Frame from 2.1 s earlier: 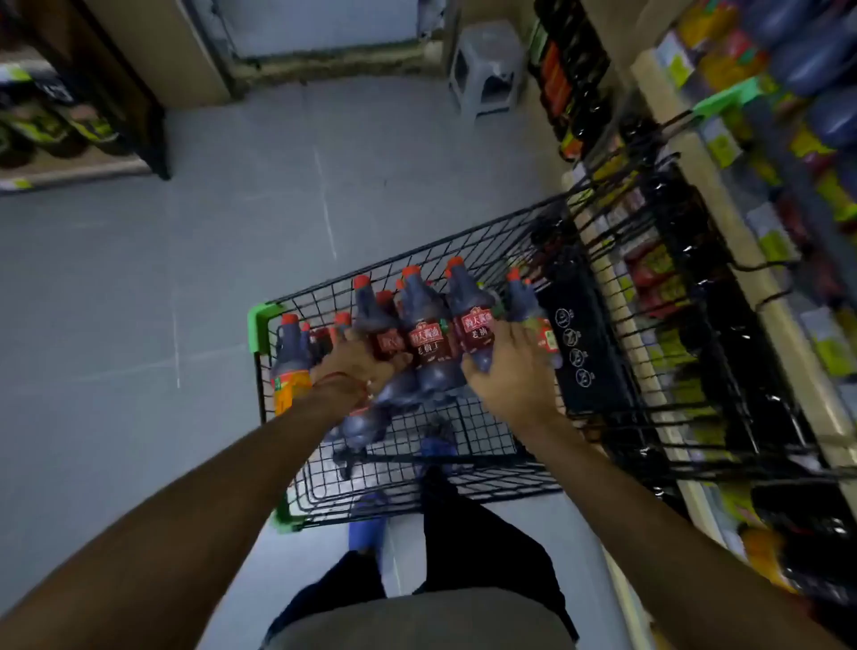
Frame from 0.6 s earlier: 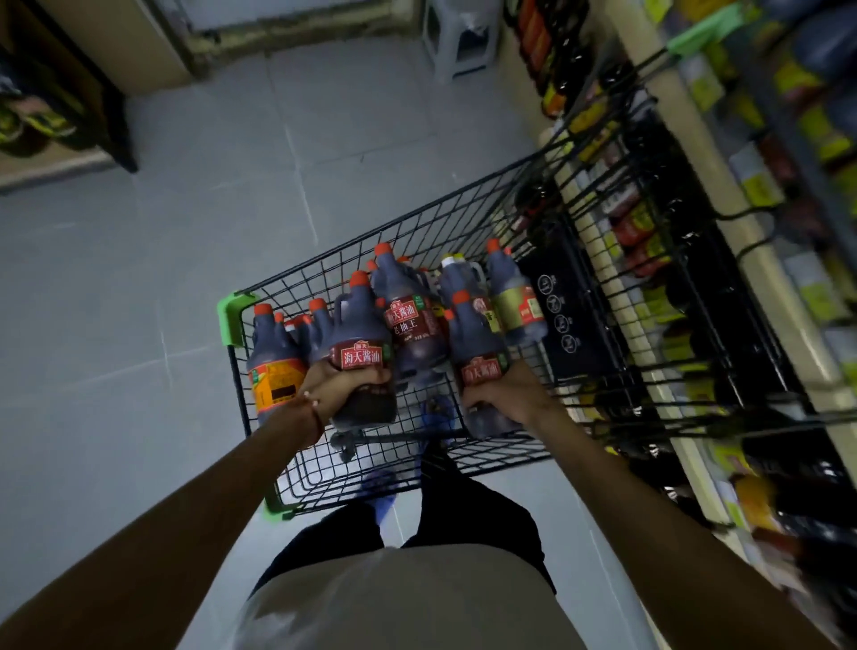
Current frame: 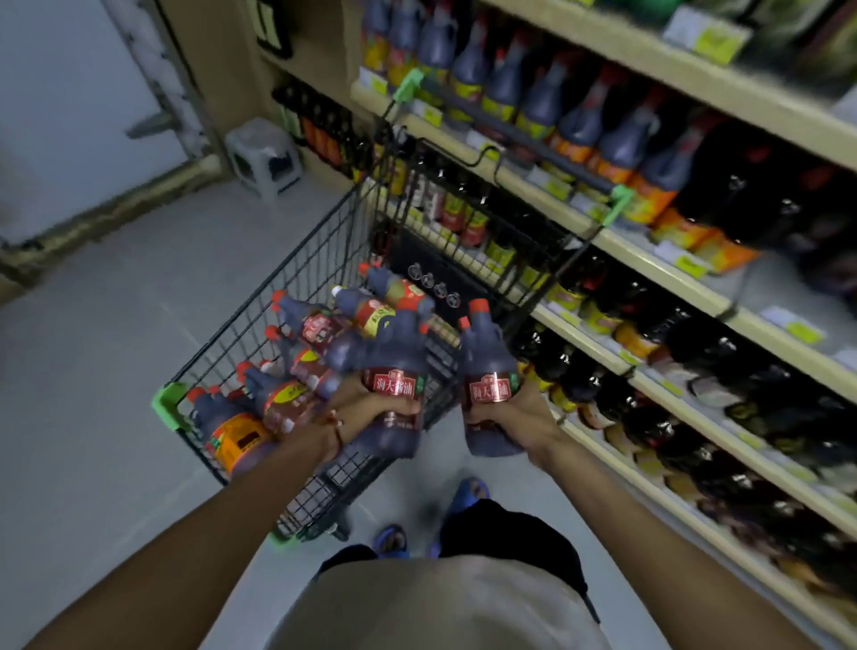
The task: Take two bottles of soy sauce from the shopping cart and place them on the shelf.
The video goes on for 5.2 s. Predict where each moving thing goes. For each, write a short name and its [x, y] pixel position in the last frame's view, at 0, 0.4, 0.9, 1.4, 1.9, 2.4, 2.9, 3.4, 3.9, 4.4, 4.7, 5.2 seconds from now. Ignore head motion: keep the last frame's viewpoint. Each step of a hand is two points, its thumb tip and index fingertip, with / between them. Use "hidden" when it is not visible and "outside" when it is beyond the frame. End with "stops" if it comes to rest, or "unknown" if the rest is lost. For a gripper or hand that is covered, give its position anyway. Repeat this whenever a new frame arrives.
soy sauce bottle with dark red label: [395, 383] [610, 409] outside outside outside outside outside [856, 260] outside outside outside hidden
soy sauce bottle with dark red label: [490, 383] [674, 432] outside outside outside outside outside outside outside outside outside [822, 265]
left hand: [420, 405]/[408, 386] [569, 432]/[569, 405] [829, 456]/[758, 379] [831, 385]/[810, 322] [820, 351]/[822, 290] [842, 317]/[850, 253] [847, 290]/[855, 241] [829, 286]/[809, 228] [824, 294]/[842, 281] [849, 335]/outside [846, 309]/outside [810, 285]/[818, 249]
right hand: [462, 418]/[485, 392] [628, 462]/[668, 428] outside outside [835, 382]/outside [852, 350]/outside outside [854, 322]/outside outside [831, 337]/outside [824, 312]/outside [795, 306]/[841, 267]

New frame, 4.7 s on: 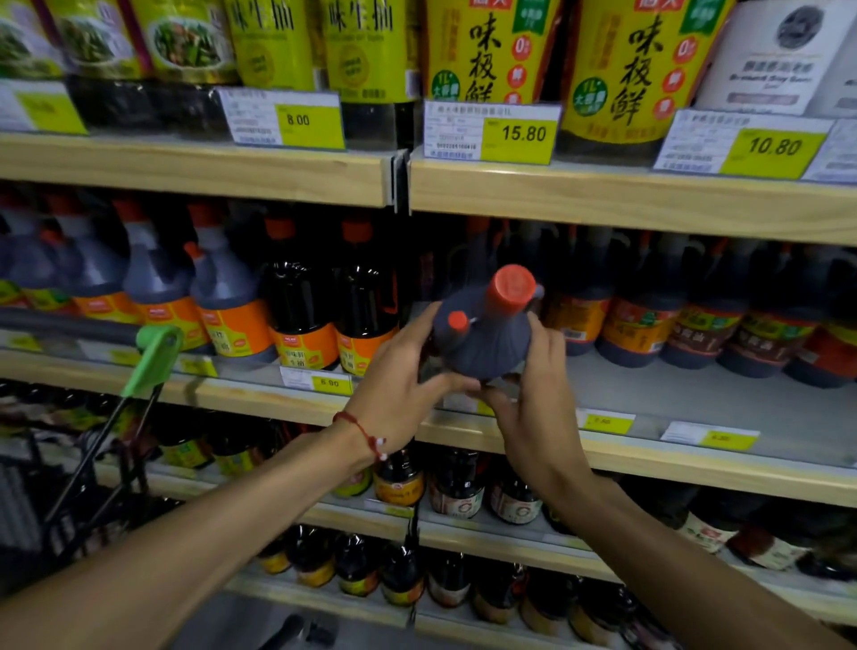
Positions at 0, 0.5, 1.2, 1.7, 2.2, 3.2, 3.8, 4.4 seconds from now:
soy sauce bottle with dark red label: [483, 335] [449, 325] [455, 319] [454, 318] [454, 318] hidden hidden hidden
left hand: [480, 377]/[468, 300] [453, 354]/[435, 306] [455, 348]/[417, 313] [400, 431]/[387, 401] outside unknown
right hand: [478, 384]/[513, 310] [465, 385]/[475, 317] [492, 391]/[483, 359] [467, 457]/[479, 421] outside unknown

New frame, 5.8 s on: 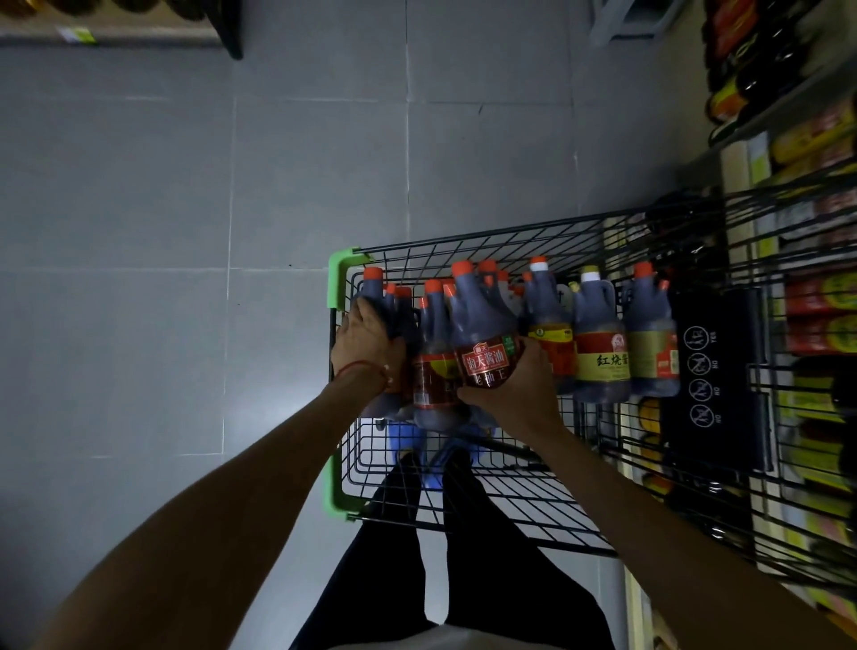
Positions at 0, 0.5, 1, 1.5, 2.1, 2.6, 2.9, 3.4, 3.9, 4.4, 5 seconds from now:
soy sauce bottle with dark red label: [485, 346] [485, 349] [483, 350] [482, 350] [504, 384] [656, 593] outside outside outside outside outside
soy sauce bottle with orange label: [375, 335] [382, 358] [381, 359] [382, 362] [395, 378] [489, 470] outside outside outside outside outside
left hand: [403, 336]/[374, 309] [412, 347]/[370, 303] [418, 347]/[380, 302] [415, 364]/[374, 310] [425, 384]/[385, 330] [550, 527]/[508, 406] outside/[689, 647] outside outside outside outside
right hand: [455, 399]/[508, 344] [456, 399]/[507, 345] [452, 399]/[505, 345] [451, 398]/[505, 347] [462, 419]/[514, 380] [568, 569]/[637, 534] outside outside outside outside outside

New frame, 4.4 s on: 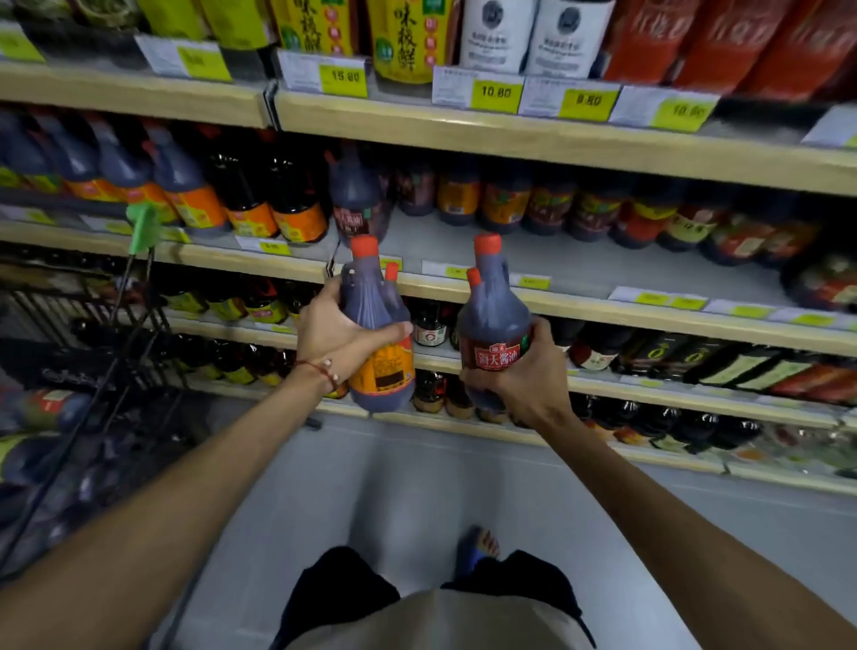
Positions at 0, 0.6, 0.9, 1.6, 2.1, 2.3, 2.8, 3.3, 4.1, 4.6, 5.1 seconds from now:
soy sauce bottle with dark red label: [494, 332] [452, 258] [437, 228] [410, 202] stops
soy sauce bottle with orange label: [376, 332] [356, 289] [347, 279] [349, 271] [368, 264] [391, 251] [457, 242] [476, 229] [466, 210] [459, 216] [459, 216]
left hand: [413, 324]/[363, 285] [387, 278]/[344, 248] [374, 265]/[331, 236] [377, 258]/[333, 229] [397, 248]/[350, 224] [419, 230]/[372, 208] [456, 237]/[431, 206] [468, 249]/[460, 220] [464, 233]/[445, 199] [440, 246]/[432, 232] [384, 311]/[370, 296]
right hand: [466, 377]/[516, 325] [428, 299]/[474, 257] [411, 256]/[460, 224] [380, 228]/[432, 201] [424, 231]/[437, 214] [417, 287]/[420, 256] [435, 294]/[458, 257] [456, 278]/[479, 229] [455, 256]/[479, 207] [475, 263]/[482, 231] [412, 310]/[415, 296]

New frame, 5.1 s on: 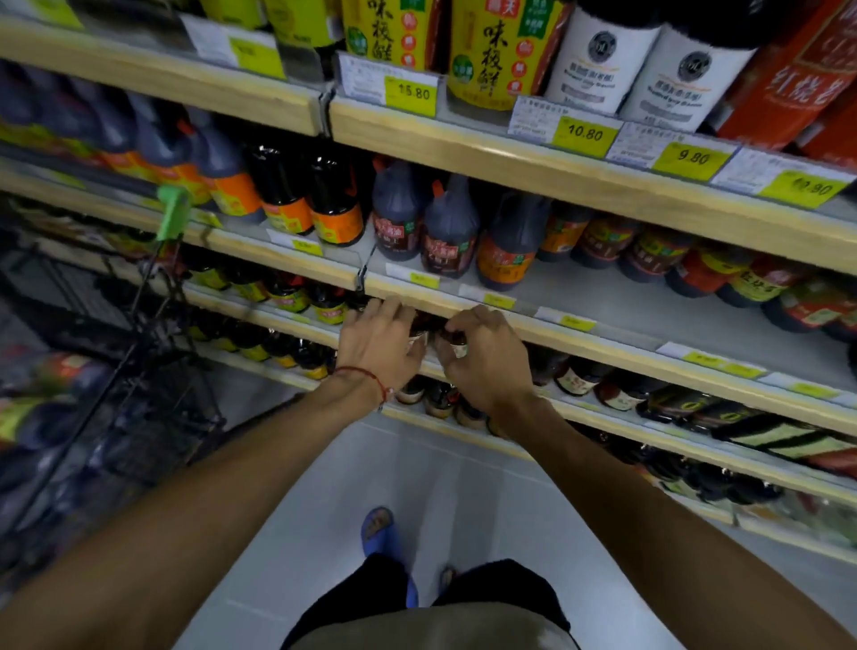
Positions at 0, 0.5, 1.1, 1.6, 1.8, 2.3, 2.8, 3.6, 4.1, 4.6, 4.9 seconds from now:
left hand: [418, 341]/[405, 320] [245, 518]/[212, 504] outside outside outside outside outside outside outside outside outside
right hand: [448, 346]/[452, 329] [303, 499]/[303, 467] outside outside outside outside outside outside outside outside outside

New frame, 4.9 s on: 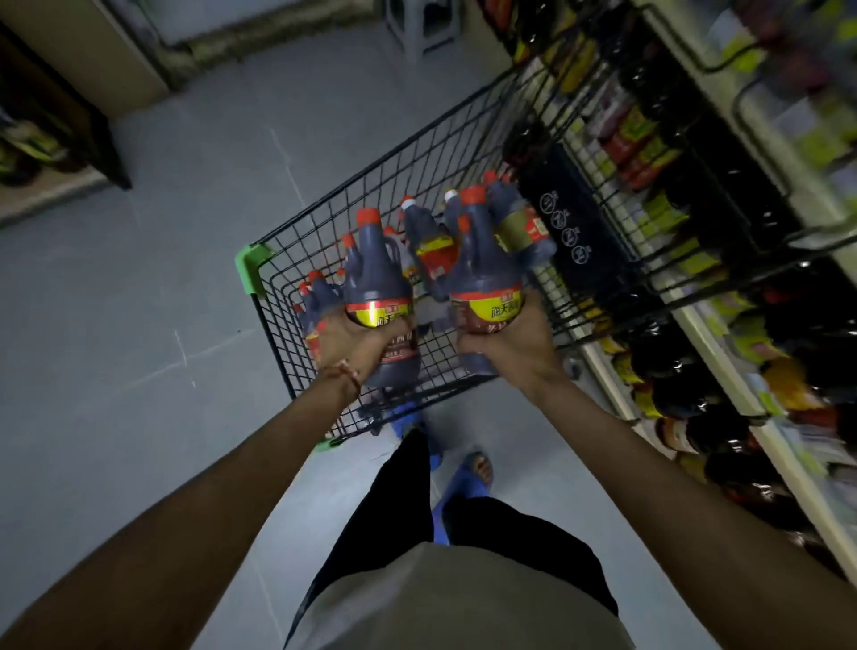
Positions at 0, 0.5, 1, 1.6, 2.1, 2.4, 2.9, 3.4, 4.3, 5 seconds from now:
soy sauce bottle with yellow and maroon label: [380, 308] [526, 353] [801, 617] outside outside outside outside outside outside outside
soy sauce bottle with yellow and maroon label: [485, 288] [681, 415] outside outside outside outside outside outside outside outside
left hand: [411, 326]/[381, 306] [565, 413]/[530, 341] outside/[815, 588] outside outside outside outside outside outside outside
right hand: [459, 345]/[494, 300] [598, 450]/[703, 438] outside outside outside outside outside outside outside outside

